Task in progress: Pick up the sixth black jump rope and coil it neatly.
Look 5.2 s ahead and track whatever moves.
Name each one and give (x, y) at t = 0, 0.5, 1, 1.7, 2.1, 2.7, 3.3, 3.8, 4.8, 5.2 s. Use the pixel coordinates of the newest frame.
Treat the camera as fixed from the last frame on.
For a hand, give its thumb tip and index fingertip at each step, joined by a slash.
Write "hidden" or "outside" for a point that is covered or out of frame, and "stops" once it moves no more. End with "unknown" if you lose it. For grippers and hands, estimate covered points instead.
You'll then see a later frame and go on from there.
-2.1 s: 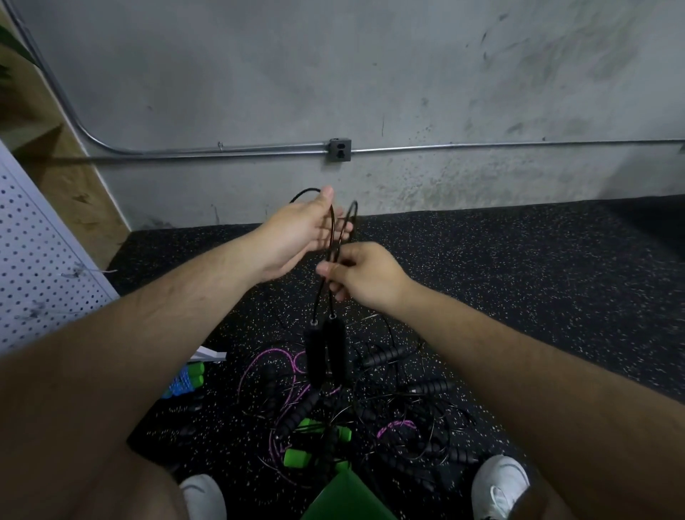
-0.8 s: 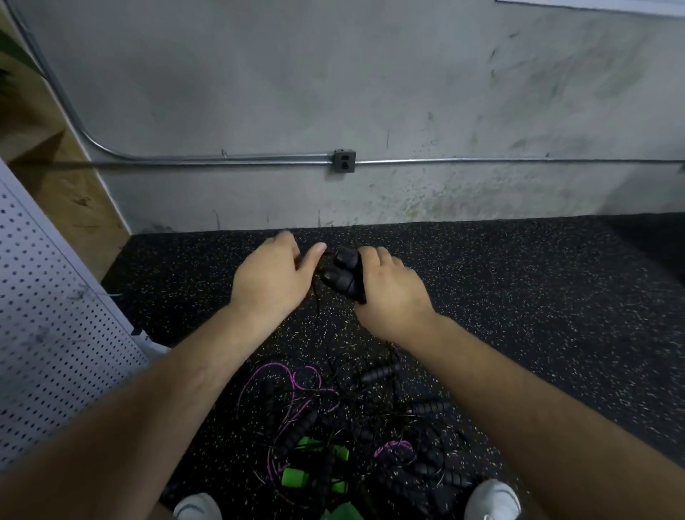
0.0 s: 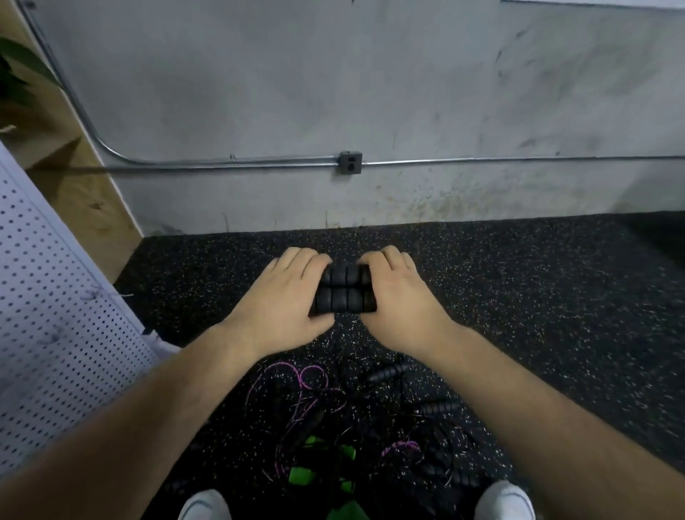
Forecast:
black jump rope with foam handles: (345, 289) (347, 283) (348, 264) (316, 286) (344, 306) (344, 316) (363, 288) (308, 275) (350, 288) (331, 302)
left hand: (333, 314)/(331, 263) (342, 302)/(350, 251) (338, 278)/(344, 237) (308, 299)/(322, 261) (333, 323)/(355, 280) (340, 335)/(342, 283) (354, 309)/(346, 257) (303, 296)/(297, 253) (345, 307)/(335, 259) (326, 323)/(326, 279)
right hand: (370, 307)/(363, 270) (352, 299)/(377, 236) (254, 327)/(257, 320) (368, 313)/(366, 322) (383, 297)/(383, 305) (364, 301)/(365, 304) (367, 300)/(362, 318) (347, 325)/(365, 345) (358, 322)/(354, 345) (376, 300)/(385, 316)

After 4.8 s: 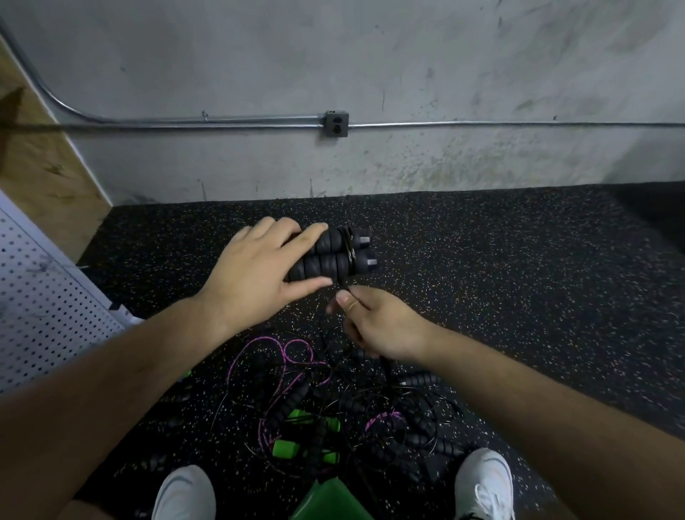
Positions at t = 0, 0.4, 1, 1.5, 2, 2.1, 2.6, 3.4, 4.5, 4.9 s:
black jump rope with foam handles: (330, 255) (308, 271) (355, 285) (316, 259) (365, 317) (369, 305) (330, 265) (371, 287) (383, 329) (336, 281)
left hand: (324, 276)/(313, 222) (303, 294)/(304, 246) (347, 310)/(341, 249) (314, 284)/(306, 232) (356, 344)/(363, 282) (360, 339)/(368, 268) (319, 293)/(320, 235) (340, 320)/(353, 256) (355, 356)/(373, 300) (315, 304)/(320, 256)
right hand: (339, 292)/(334, 318) (358, 267)/(369, 285) (364, 295)/(369, 314) (319, 322)/(334, 348) (380, 259)/(385, 262) (383, 264)/(391, 269) (317, 321)/(326, 345) (370, 295)/(373, 302) (389, 283)/(394, 280) (309, 342)/(323, 370)

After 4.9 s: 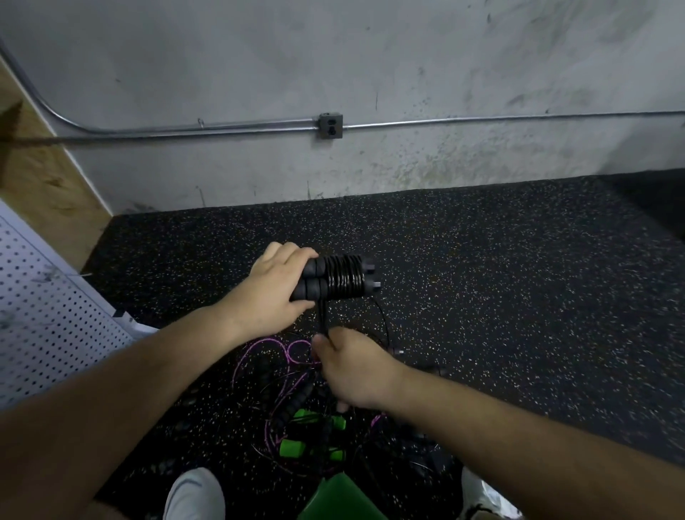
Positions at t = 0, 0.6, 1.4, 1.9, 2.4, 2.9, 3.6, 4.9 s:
black jump rope with foam handles: (334, 278) (383, 332) (323, 231) (326, 231) (324, 229) (332, 232) (342, 233) (327, 229)
left hand: (315, 301)/(318, 254) (356, 360)/(364, 296) (324, 268)/(306, 206) (321, 257)/(311, 205) (324, 260)/(315, 206) (325, 251)/(323, 206) (330, 243)/(334, 205) (316, 229)/(320, 201)
right hand: (310, 337)/(324, 364) (368, 262)/(364, 268) (329, 278)/(320, 279) (333, 253)/(338, 226) (322, 267)/(310, 239) (338, 250)/(333, 230) (373, 253)/(365, 246) (353, 256)/(348, 247)

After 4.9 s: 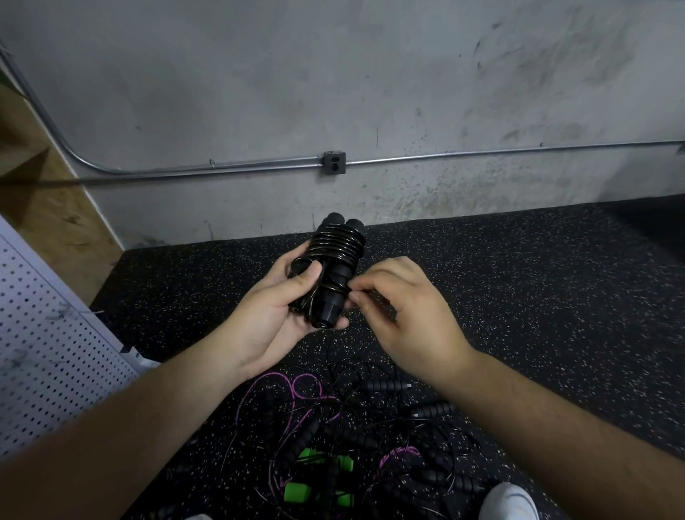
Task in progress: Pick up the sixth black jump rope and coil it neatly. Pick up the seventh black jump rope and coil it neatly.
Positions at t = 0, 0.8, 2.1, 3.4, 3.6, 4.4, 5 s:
black jump rope with foam handles: (332, 268) (339, 302) (312, 307) (166, 427) (151, 438) (165, 441) (165, 441)
left hand: (322, 270)/(325, 241) (335, 306)/(346, 265) (309, 335)/(293, 246) (156, 447)/(144, 416) (143, 453)/(130, 428) (264, 436)/(261, 404) (338, 469)/(337, 451)
right hand: (357, 295)/(353, 285) (351, 335)/(333, 264) (322, 327)/(321, 269) (186, 441)/(186, 400) (171, 455)/(175, 414) (267, 432)/(267, 408) (355, 470)/(348, 454)

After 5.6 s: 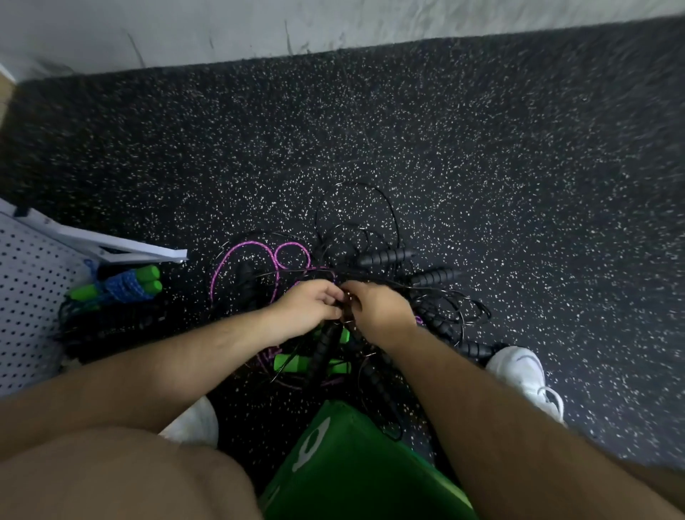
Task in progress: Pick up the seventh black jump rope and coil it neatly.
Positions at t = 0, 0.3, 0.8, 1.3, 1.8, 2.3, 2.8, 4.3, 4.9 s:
black jump rope with foam handles: (366, 348) (362, 302) (389, 200) (444, 235) (448, 224) (415, 284) (492, 331) (452, 218) (487, 34)
black jump rope with ribbed handles: (322, 352) (316, 315) (302, 133) (306, 298) stops
left hand: (338, 315)/(343, 302) (338, 281)/(350, 263) outside (310, 9)/outside outside/(316, 33) outside/(272, 72) outside (440, 1)/(392, 94) unknown
right hand: (355, 297)/(342, 286) (365, 250)/(353, 245) outside (418, 68)/(427, 70) outside outside (339, 15)/outside (386, 67)/(391, 109) (407, 112)/outside

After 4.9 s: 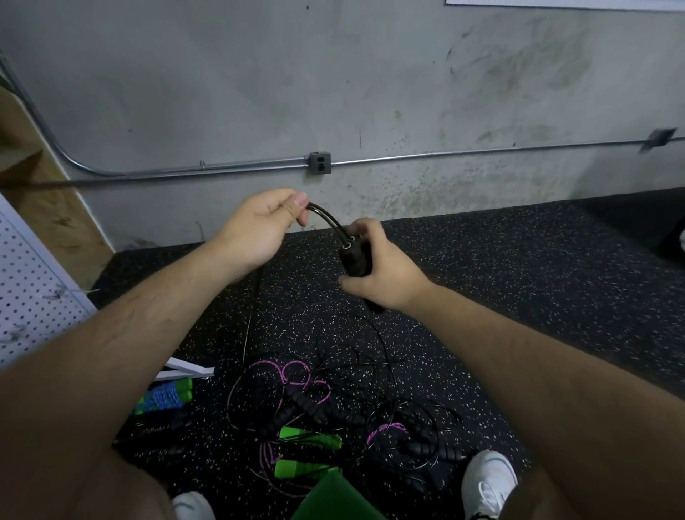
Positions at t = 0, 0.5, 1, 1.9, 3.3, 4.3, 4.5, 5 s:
black jump rope with foam handles: (359, 263) (333, 268) (326, 259) (309, 264) (304, 272) (328, 292) (325, 260) (274, 247)
left hand: (301, 193)/(305, 223) (322, 288)/(339, 223) (314, 276)/(313, 242) (308, 281)/(307, 235) (298, 290)/(305, 234) (322, 302)/(327, 263) (321, 274)/(313, 229) (275, 266)/(262, 229)
right hand: (342, 281)/(350, 236) (350, 288)/(348, 245) (336, 275)/(341, 234) (314, 311)/(328, 271) (319, 266)/(335, 277) (348, 251)/(345, 257) (333, 273)/(331, 288) (300, 320)/(301, 341)

